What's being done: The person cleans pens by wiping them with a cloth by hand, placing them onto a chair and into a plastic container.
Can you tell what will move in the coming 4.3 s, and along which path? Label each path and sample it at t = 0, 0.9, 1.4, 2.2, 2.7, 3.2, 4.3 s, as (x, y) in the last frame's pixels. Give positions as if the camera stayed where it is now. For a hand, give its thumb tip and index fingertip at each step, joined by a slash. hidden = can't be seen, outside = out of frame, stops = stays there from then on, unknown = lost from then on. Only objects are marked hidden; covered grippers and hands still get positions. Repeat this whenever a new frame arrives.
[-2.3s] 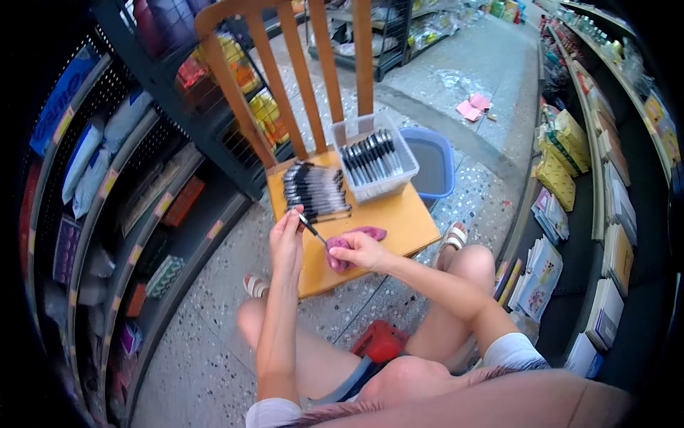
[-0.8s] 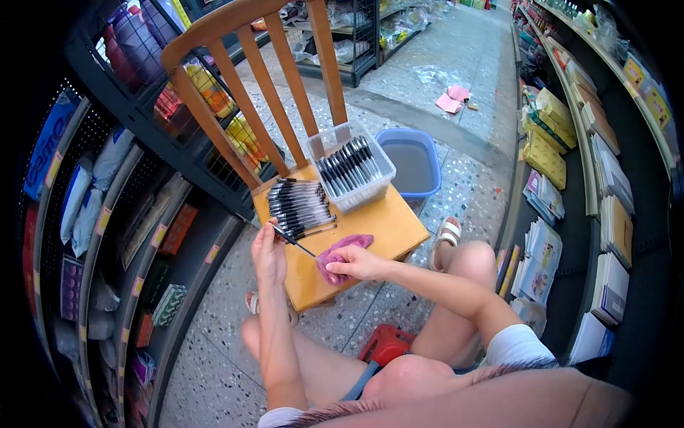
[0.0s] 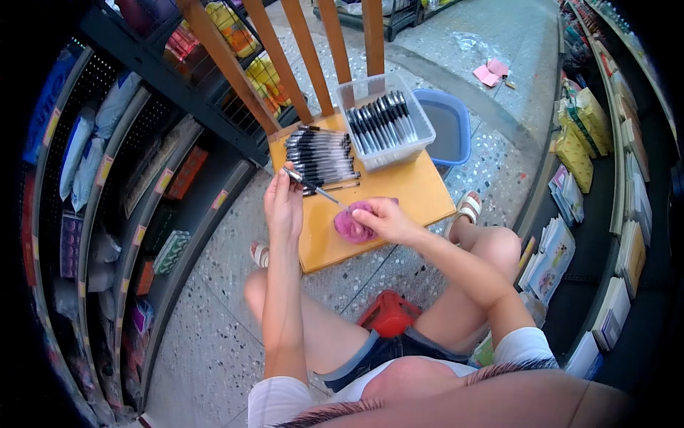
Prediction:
clear pen with black cap: (312, 186) (330, 183) (321, 184) (322, 180) (340, 142) (376, 109) (370, 134)
left hand: (282, 172)/(292, 164) (316, 176)/(320, 169) (305, 176)/(309, 169) (308, 168)/(299, 153) (319, 123)/(313, 111) (368, 82)/(359, 76) (367, 101)/(362, 104)
right hand: (355, 214)/(358, 228) (369, 204)/(370, 205) (363, 208)/(366, 208) (355, 226)/(350, 202) (376, 180)/(368, 163) (408, 139)/(409, 125) (406, 144)/(406, 135)

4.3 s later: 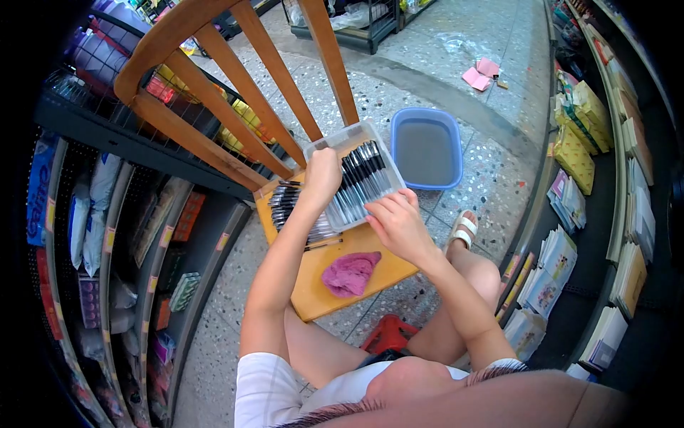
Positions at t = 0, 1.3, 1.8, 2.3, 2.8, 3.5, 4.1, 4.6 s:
pink cloth: (349, 273) (349, 273) (349, 273) (343, 269) (333, 263) (346, 262) stops
clear pen with black cap: (321, 245) (310, 250) (291, 268) (277, 276) (326, 292) (333, 278) stops
left hand: (337, 160)/(334, 163) (282, 267)/(282, 260) (287, 272)/(286, 259) (270, 280)/(264, 268) (322, 289)/(323, 279) (331, 289)/(328, 284) (330, 289)/(324, 282) (329, 290)/(330, 280)
right hand: (373, 219)/(373, 210) (336, 251)/(336, 249) (317, 279)/(317, 276) (335, 284)/(335, 269) (327, 287)/(322, 283) (331, 259)/(328, 258) (328, 272)/(327, 267) (327, 272)/(325, 269)

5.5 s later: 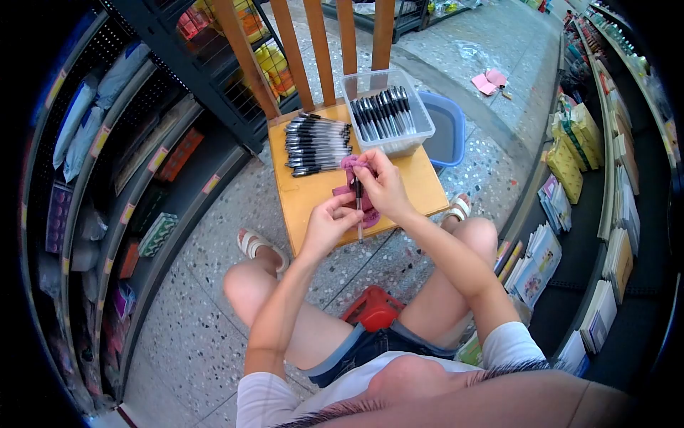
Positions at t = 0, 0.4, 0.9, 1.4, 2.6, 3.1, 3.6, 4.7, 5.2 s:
pink cloth: (358, 188) (348, 189) (354, 196) (347, 207) (346, 209) (348, 210) stops
clear pen with black cap: (359, 205) (347, 202) (350, 194) (347, 204) (342, 201) (327, 188) (324, 190) (302, 183) (306, 181)
left hand: (357, 209)/(356, 198) (347, 206)/(346, 195) (352, 204)/(351, 200) (329, 178)/(334, 169) (323, 171)/(327, 164) (304, 165)/(312, 157) (305, 168)/(307, 162) (274, 163)/(281, 152) (278, 163)/(286, 150)
right hand: (359, 168)/(360, 165) (347, 173)/(348, 169) (350, 182)/(351, 176) (343, 187)/(336, 189) (340, 190)/(337, 198) (337, 198)/(336, 210) (334, 202)/(335, 210) (335, 212)/(341, 227) (340, 209)/(348, 223)

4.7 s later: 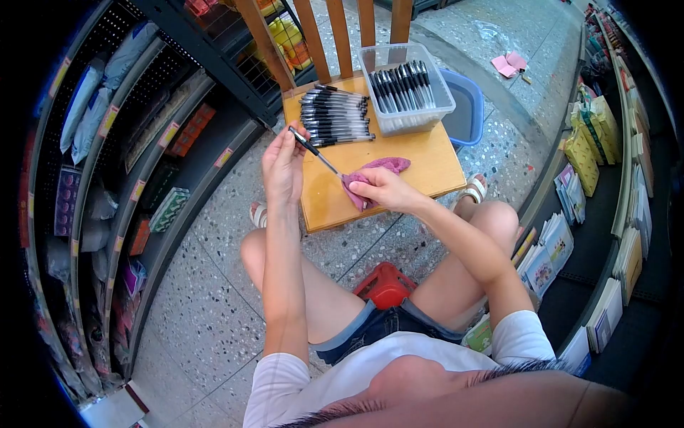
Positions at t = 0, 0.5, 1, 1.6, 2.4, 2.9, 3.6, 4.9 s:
clear pen with black cap: (317, 154) (322, 152) (324, 149) (350, 165) (343, 158) (365, 111) (404, 72) (391, 93)
left hand: (289, 133)/(297, 122) (293, 133)/(302, 120) (293, 132)/(300, 121) (337, 143)/(341, 138) (311, 134)/(318, 125) (334, 87)/(341, 78) (395, 41)/(398, 40) (394, 59)/(397, 56)
right hand: (351, 185)/(357, 200) (357, 181)/(364, 196) (360, 173)/(360, 187) (352, 168)/(352, 169) (369, 166)/(370, 162) (396, 137)/(393, 133) (422, 103)/(425, 98) (412, 107)/(414, 104)

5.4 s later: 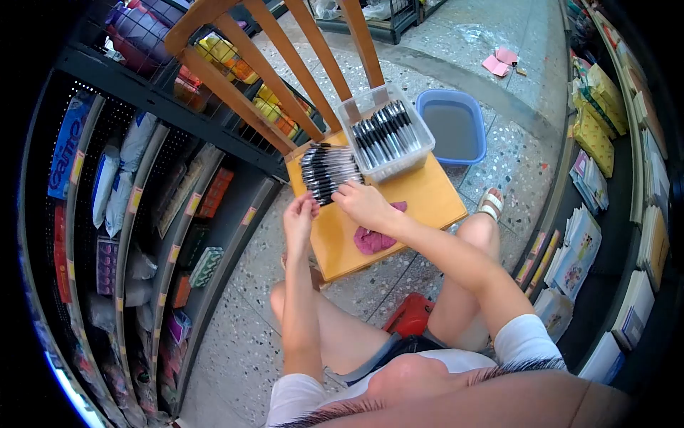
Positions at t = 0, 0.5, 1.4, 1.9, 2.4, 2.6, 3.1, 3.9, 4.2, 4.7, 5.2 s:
pink cloth: (375, 235) (375, 235) (370, 238) (400, 223) (374, 230) (383, 234) (383, 226) (383, 230) (390, 228) (387, 220) (385, 230)
clear pen with black cap: hidden (330, 206) (309, 224) (334, 237) (363, 243) (366, 240) (362, 230) (363, 231) (371, 227) (357, 229) (367, 236)
left hand: (309, 198)/(311, 192) (329, 221)/(333, 214) (296, 219)/(306, 219) (330, 232)/(333, 226) (364, 225)/(363, 222) (368, 226)/(367, 223) (365, 233)/(364, 226) (365, 232)/(370, 220) (369, 235)/(376, 221) (353, 228)/(365, 218) (361, 228)/(373, 229)
right hand: (345, 204)/(342, 201) (351, 197)/(349, 195) (352, 233)/(350, 223) (400, 209)/(394, 207) (360, 220)/(355, 214) (360, 214)/(355, 210) (368, 191)/(369, 190) (362, 210)/(360, 206) (373, 192)/(370, 194) (379, 191)/(376, 184) (364, 211)/(363, 208)

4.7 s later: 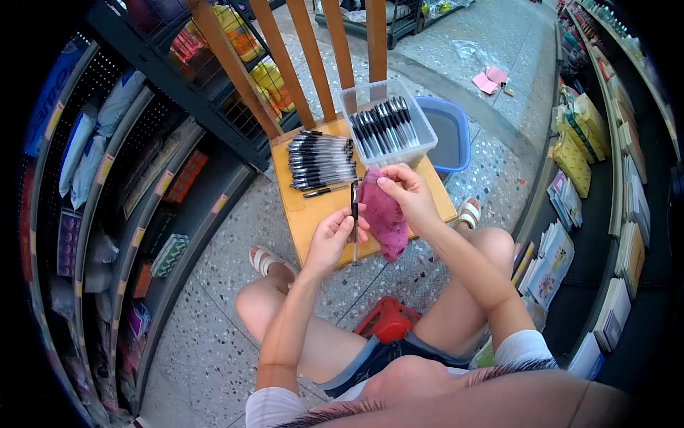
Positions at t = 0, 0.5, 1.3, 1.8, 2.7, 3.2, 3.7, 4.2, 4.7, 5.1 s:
pink cloth: (383, 214) (381, 223) (375, 215) (378, 215) (372, 214) (358, 217) (345, 233) (348, 232) (342, 233) (341, 234)
clear pen with black cap: (355, 219) (365, 227) (360, 198) (365, 201) (362, 201) (351, 210) (336, 220) (313, 209) (335, 222) (312, 212)
left hand: (352, 217)/(363, 208) (360, 218)/(372, 221) (364, 225)/(369, 215) (367, 234)/(367, 224) (367, 230)/(361, 227) (332, 214)/(334, 213) (319, 195)/(325, 188) (298, 192)/(302, 185) (324, 200)/(321, 196) (296, 191)/(297, 187)
right hand: (383, 180)/(380, 173) (367, 199)/(366, 197) (364, 192)/(363, 190) (372, 188)/(370, 184) (363, 190)/(361, 187) (352, 214)/(351, 211) (344, 230)/(343, 229) (342, 242)/(340, 238) (340, 230)/(338, 228) (340, 245)/(339, 241)

